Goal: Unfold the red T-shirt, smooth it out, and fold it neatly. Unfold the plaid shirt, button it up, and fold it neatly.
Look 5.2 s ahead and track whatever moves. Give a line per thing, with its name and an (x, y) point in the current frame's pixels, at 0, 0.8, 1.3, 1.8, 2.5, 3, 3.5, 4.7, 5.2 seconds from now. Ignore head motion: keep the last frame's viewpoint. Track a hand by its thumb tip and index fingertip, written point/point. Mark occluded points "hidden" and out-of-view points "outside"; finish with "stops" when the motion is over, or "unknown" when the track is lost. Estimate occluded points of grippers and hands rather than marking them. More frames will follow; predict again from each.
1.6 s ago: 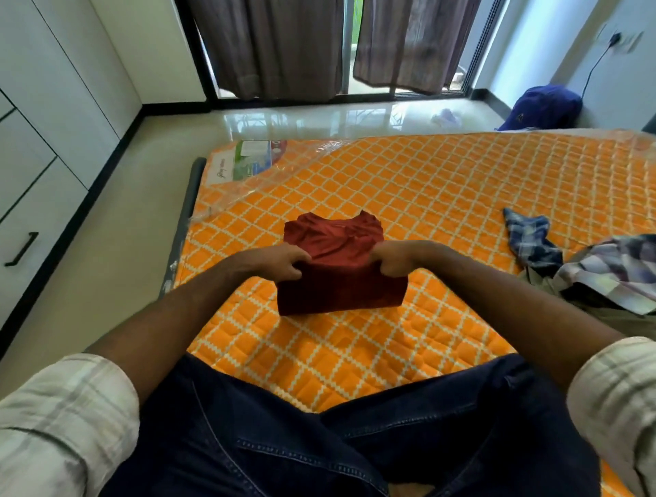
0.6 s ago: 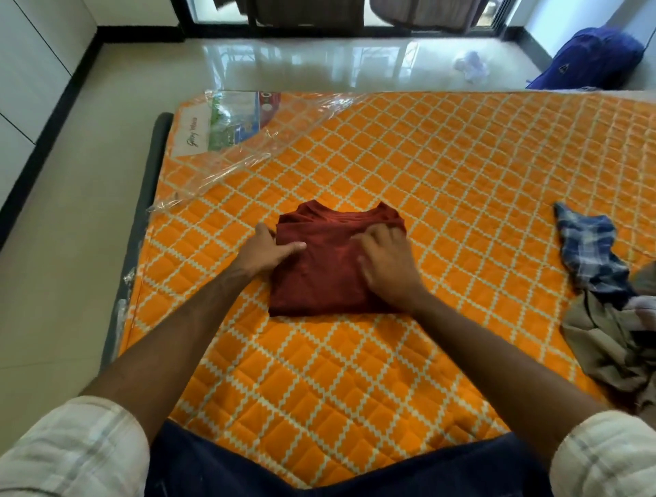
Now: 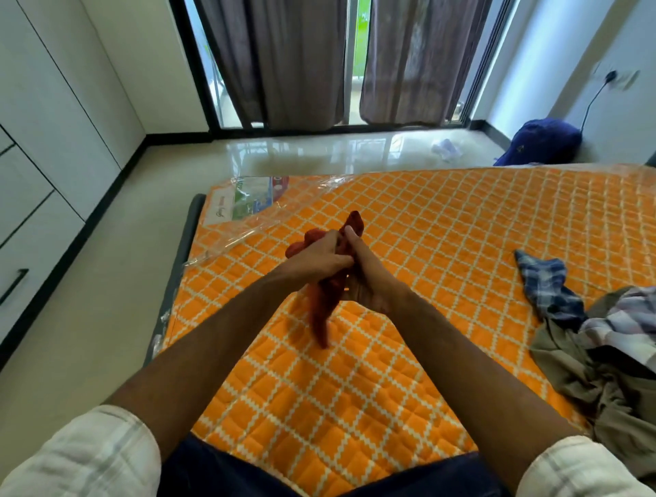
red T-shirt: (326, 279) (346, 323) (350, 329) (366, 276) (442, 174) (443, 202) (446, 210) stops
purple and white plaid shirt: (625, 323) (625, 323) (625, 323) (625, 323) (625, 323) (625, 323) (625, 323) outside outside
left hand: (352, 258)/(350, 250) (301, 325)/(280, 306) (313, 323)/(302, 324) (337, 249)/(335, 257) (414, 181)/(405, 171) (410, 219)/(398, 213) (435, 251)/(416, 234) (630, 358)/(643, 308) outside
right hand: (343, 234)/(323, 249) (381, 321)/(393, 323) (391, 317)/(393, 327) (401, 257)/(405, 263) (478, 179)/(478, 172) (481, 231)/(486, 226) (469, 254)/(483, 243) outside outside

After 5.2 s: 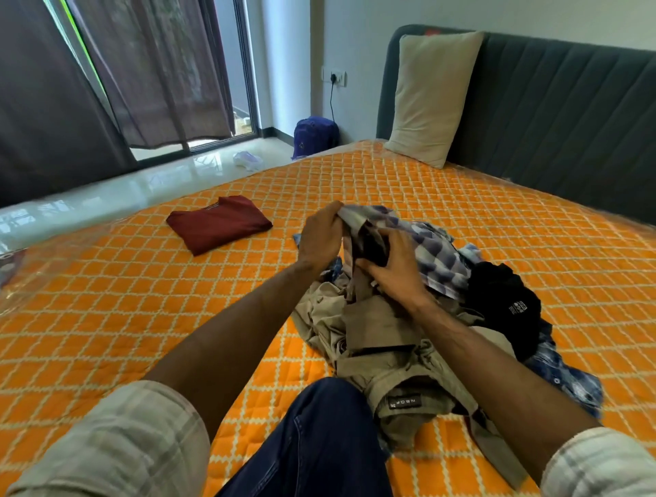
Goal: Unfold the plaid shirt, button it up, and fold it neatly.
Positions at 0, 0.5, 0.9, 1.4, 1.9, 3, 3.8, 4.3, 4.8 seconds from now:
purple and white plaid shirt: (415, 246) (372, 220) (330, 202) (308, 176) (309, 219) outside (32, 376) (19, 374) (18, 378)
olive green shirt: (390, 354) (390, 354) (390, 354) (377, 323) (395, 335) (322, 285) stops
left hand: (334, 215)/(344, 215) (340, 194)/(330, 188) (301, 188)/(303, 190) (293, 165)/(304, 165) (329, 226)/(347, 236) outside outside outside outside
right hand: (360, 258)/(374, 240) (416, 174)/(408, 171) (350, 183)/(352, 163) (371, 192)/(371, 187) (364, 249)/(378, 215) (130, 303)/(124, 279) (37, 267)/(34, 240) outside (5, 278)/outside

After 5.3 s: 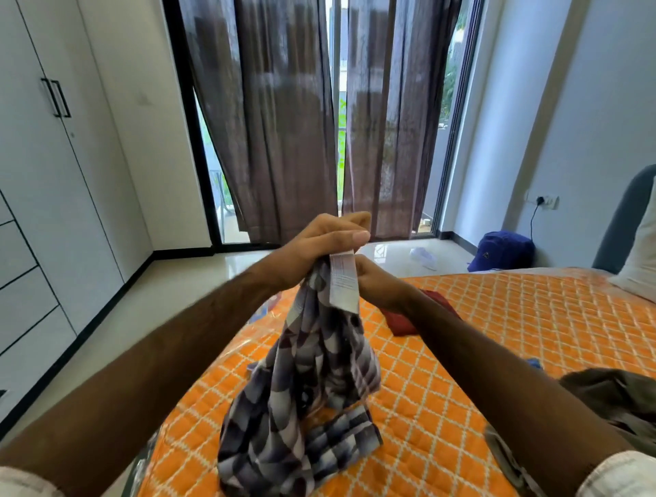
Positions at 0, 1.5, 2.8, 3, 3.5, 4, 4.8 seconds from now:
purple and white plaid shirt: (302, 379) (382, 298) (371, 335) (364, 301) (382, 269) (381, 252) (383, 263)
left hand: (369, 242)/(345, 266) (302, 198)/(314, 176) (341, 259)/(338, 252) (314, 207)/(324, 201) (340, 95)/(316, 102) (378, 72)/(351, 78) (391, 80)/(388, 64)
right hand: (330, 280)/(321, 274) (447, 190)/(456, 202) (437, 324)/(423, 319) (442, 227)/(430, 224) (428, 164)/(434, 160) (394, 87)/(395, 72) (387, 89)/(377, 67)

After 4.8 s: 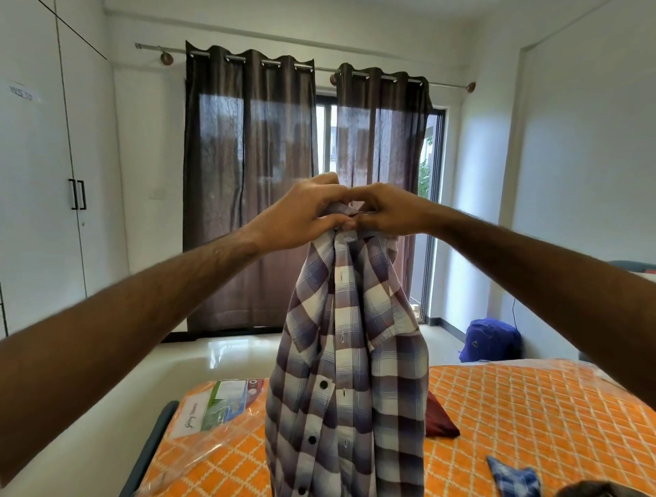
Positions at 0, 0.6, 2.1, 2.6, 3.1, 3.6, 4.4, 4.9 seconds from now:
purple and white plaid shirt: (346, 364) (371, 377) (320, 446) outside outside outside outside outside
left hand: (348, 218)/(344, 208) (350, 340)/(352, 323) (231, 363)/(235, 355) (222, 400)/(224, 399) outside/(285, 482) outside outside outside
right hand: (347, 221)/(340, 204) (390, 222)/(390, 214) (355, 300)/(359, 301) (317, 361)/(315, 357) (335, 456)/(331, 444) outside (481, 475)/(472, 474) outside

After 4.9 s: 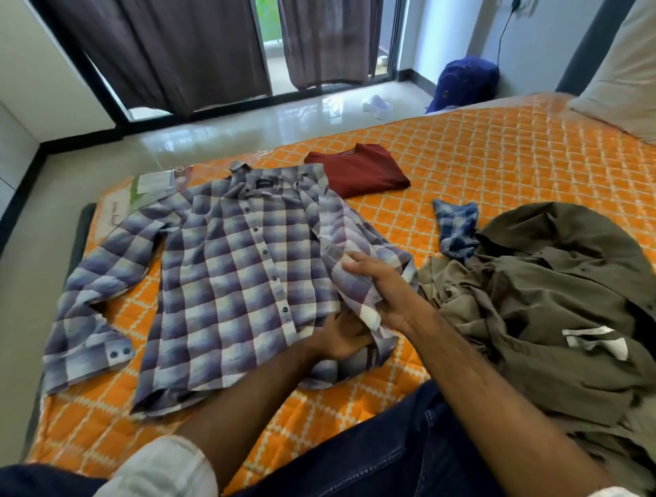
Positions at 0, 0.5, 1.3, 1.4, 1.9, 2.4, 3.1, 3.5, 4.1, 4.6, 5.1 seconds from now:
purple and white plaid shirt: (261, 277) (252, 279) (234, 284) (238, 280) (246, 293) (249, 294) (250, 296) (234, 301) (237, 299) (237, 296) (233, 300)
left hand: (365, 336)/(360, 321) (252, 378)/(255, 349) (168, 366)/(172, 353) (207, 396)/(217, 377) (173, 426)/(186, 414) (280, 366)/(290, 346) (305, 377)/(322, 354) (247, 321)/(244, 308) (232, 334)/(224, 313) (228, 336)/(223, 313) (234, 338)/(223, 317)
right hand: (338, 268)/(326, 261) (286, 333)/(284, 314) (275, 399)/(272, 382) (283, 385)/(278, 367) (344, 392)/(343, 388) (317, 353)/(338, 311) (389, 291)/(376, 279) (238, 390)/(232, 390) (335, 364)/(347, 356) (349, 401)/(366, 353) (362, 391)/(372, 375)

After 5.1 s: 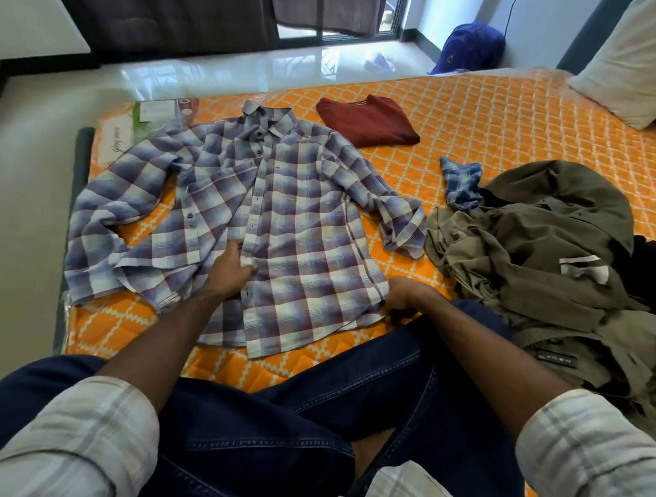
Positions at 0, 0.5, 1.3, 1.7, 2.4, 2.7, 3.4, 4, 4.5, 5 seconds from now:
purple and white plaid shirt: (259, 227) (263, 224) (271, 224) (276, 220) (278, 202) (277, 205) (284, 197) (295, 193) (322, 180) (314, 191)
left hand: (259, 263)/(246, 245) (256, 301)/(252, 293) (281, 217)/(272, 205) (317, 175)/(318, 156) (329, 162)/(322, 140) (331, 161)/(327, 144) (341, 181)/(345, 150) (412, 212)/(395, 213) (473, 154)/(470, 186) (497, 210)/(484, 207)
right hand: (376, 314)/(384, 303) (370, 312)/(363, 300) (350, 233)/(347, 226) (350, 152)/(369, 155) (334, 127)/(338, 128) (349, 112)/(356, 122) (434, 168)/(434, 180) (439, 185)/(435, 201) (510, 163)/(460, 183) (520, 191)/(477, 209)

